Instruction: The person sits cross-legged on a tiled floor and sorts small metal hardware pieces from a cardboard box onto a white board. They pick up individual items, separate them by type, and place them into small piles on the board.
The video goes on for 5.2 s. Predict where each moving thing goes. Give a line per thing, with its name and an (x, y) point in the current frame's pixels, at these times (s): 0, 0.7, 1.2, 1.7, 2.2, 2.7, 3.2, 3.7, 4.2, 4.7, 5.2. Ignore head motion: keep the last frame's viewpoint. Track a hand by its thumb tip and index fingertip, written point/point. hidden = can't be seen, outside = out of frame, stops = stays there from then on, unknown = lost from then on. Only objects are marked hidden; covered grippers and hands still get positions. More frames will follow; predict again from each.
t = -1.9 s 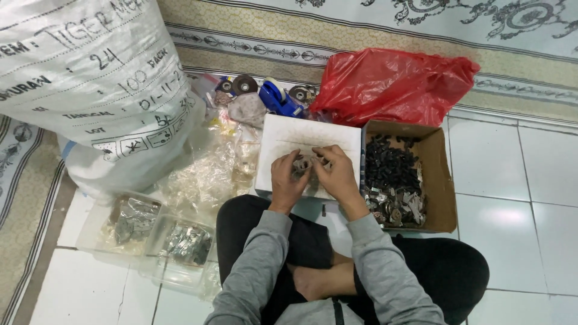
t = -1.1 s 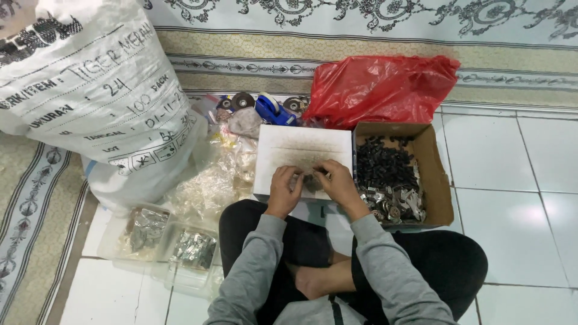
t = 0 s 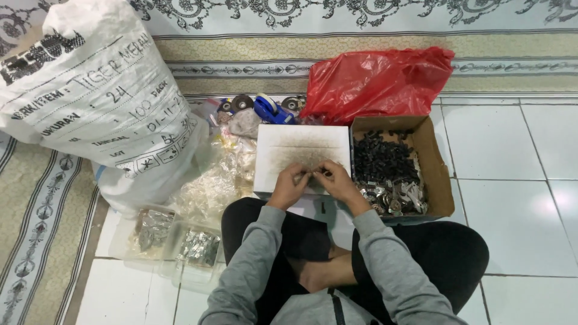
stack of small shiny metal plates: (311, 172) (313, 172) (306, 173) (313, 177) (313, 171) (315, 173) (304, 174) (216, 228) hidden hidden hidden
left hand: (308, 173)/(312, 171) (307, 176)/(305, 175) (297, 174)/(299, 180) (300, 175)/(301, 174) (308, 168)/(308, 172) (307, 168)/(306, 169) (293, 178)/(296, 173) (201, 236)/(205, 230) (208, 261)/(194, 254) (245, 216)/(235, 203) (371, 194)/(374, 189)
right hand: (313, 173)/(313, 172) (324, 170)/(334, 149) (310, 187)/(300, 170) (311, 181)/(315, 169) (319, 167)/(323, 162) (320, 170)/(323, 169) (319, 168)/(322, 164) (223, 220)/(222, 212) (207, 242)/(207, 222) (246, 238)/(243, 218) (412, 194)/(409, 184)

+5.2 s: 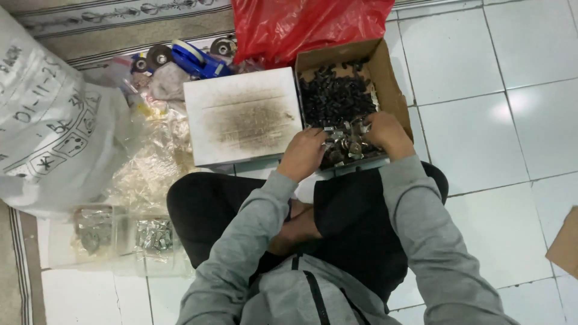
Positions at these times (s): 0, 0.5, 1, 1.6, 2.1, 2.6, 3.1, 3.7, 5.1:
bunch of round silver metal pieces: hidden hidden hidden hidden hidden (352, 134) (349, 128) (348, 123) (347, 116)
left hand: (323, 146)/(326, 139) (331, 148)/(330, 152) (349, 141)/(346, 140) (334, 143)/(334, 138) (343, 141)/(341, 142) (351, 133)/(349, 132) (349, 125)/(348, 126) (349, 125)/(349, 122) (352, 117)/(354, 112)
right hand: (369, 134)/(366, 124) (363, 130)/(366, 124) (367, 137)/(369, 137) (360, 136)/(362, 136) (368, 133)/(371, 135) (359, 127)/(362, 129) (368, 128)/(365, 124) (373, 121)/(375, 117) (361, 145)/(369, 140)

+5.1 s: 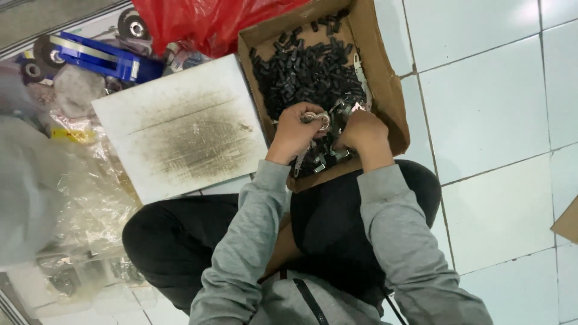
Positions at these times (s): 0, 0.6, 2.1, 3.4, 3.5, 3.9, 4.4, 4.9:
bunch of round silver metal pieces: (318, 120) (323, 126) (300, 114) hidden hidden hidden hidden hidden
left hand: (324, 121)/(326, 112) (321, 120)/(322, 114) (297, 113)/(300, 104) (363, 144)/(364, 139) (363, 146)/(363, 140) (328, 127)/(332, 118) (324, 127)/(328, 124) (337, 131)/(341, 129)
right hand: (341, 145)/(351, 133) (338, 122)/(338, 121) (355, 122)/(355, 121) (374, 82)/(377, 76) (370, 83)/(375, 77) (363, 94)/(367, 86) (352, 99)/(363, 91) (351, 97)/(361, 90)

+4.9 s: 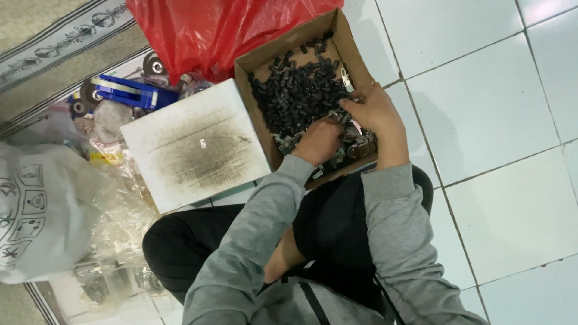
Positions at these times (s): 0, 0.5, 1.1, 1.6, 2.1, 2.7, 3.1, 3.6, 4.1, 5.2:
bunch of flat silver metal levers: hidden hidden (337, 114) (356, 101) (359, 94) (361, 95) (363, 94) (364, 96) (343, 112) (354, 106)
left hand: (336, 136)/(341, 134) (327, 135)/(329, 129) (333, 117)/(336, 113) (332, 132)/(334, 122) (338, 133)/(339, 127) (363, 139)/(359, 136) (344, 140)/(345, 138) (337, 129)/(340, 125) (337, 115)/(339, 110) (327, 145)/(330, 140)
right hand: (341, 100)/(352, 95) (341, 96)/(352, 92) (342, 125)/(340, 116) (355, 110)/(360, 92) (351, 103)/(353, 102) (359, 107)/(361, 95) (360, 104)/(358, 96) (360, 105)/(360, 99) (342, 106)/(344, 103) (351, 110)/(358, 102)

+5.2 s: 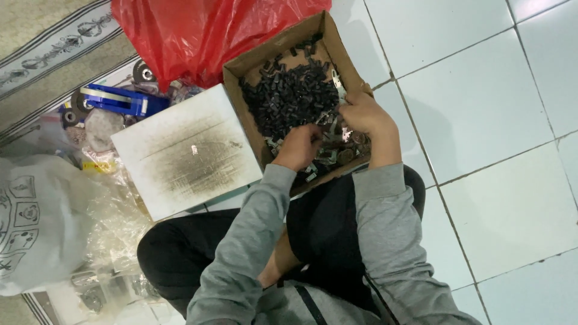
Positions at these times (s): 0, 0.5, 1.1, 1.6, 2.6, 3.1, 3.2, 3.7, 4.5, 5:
bunch of flat silver metal levers: (344, 102) (327, 120) (336, 106) (342, 90) (345, 94) (331, 106) (332, 106) (348, 87) (364, 79) (362, 78)
left hand: (319, 142)/(322, 136) (323, 127)/(321, 119) (310, 122)/(310, 116) (336, 144)/(336, 133) (327, 137)/(326, 130) (325, 116)/(322, 111) (324, 114)/(322, 110) (328, 130)/(327, 124) (332, 128)/(333, 118) (344, 108)/(343, 109)
right hand: (341, 106)/(348, 98) (327, 132)/(332, 115) (341, 112)/(338, 110) (343, 92)/(347, 92) (334, 99)/(344, 93) (334, 112)/(337, 107) (335, 115)/(337, 102) (344, 99)/(346, 90) (362, 87)/(354, 78) (361, 87)/(353, 79)

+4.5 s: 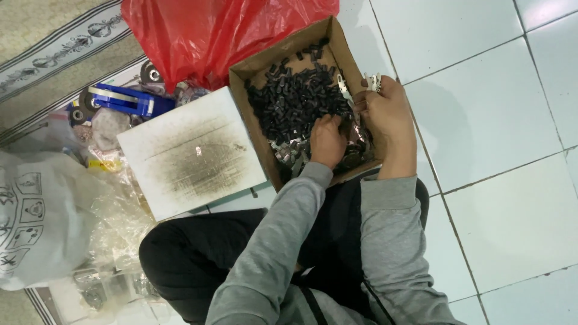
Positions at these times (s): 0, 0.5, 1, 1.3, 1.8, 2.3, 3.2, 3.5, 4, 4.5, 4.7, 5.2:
bunch of flat silver metal levers: (373, 86) (371, 85) (364, 92) (365, 91) (309, 98) (200, 166) stops
left hand: (338, 133)/(340, 123) (351, 113)/(350, 115) (359, 119)/(357, 121) (361, 117)/(358, 119) (275, 142)/(274, 141) (191, 170)/(189, 165) (181, 211)/(184, 198) (297, 183)/(300, 173) (362, 142)/(366, 131) (366, 149)/(366, 120) (365, 148)/(366, 123) (365, 131)/(370, 129)
right hand: (370, 94)/(362, 84) (370, 93)/(361, 85) (354, 84)/(350, 87) (357, 83)/(366, 89) (301, 107)/(305, 99) (203, 164)/(201, 148) (290, 134)/(288, 123) (391, 130)/(392, 122) (398, 112)/(394, 111) (397, 97)/(394, 96) (395, 96)/(392, 95) (391, 97)/(389, 94)

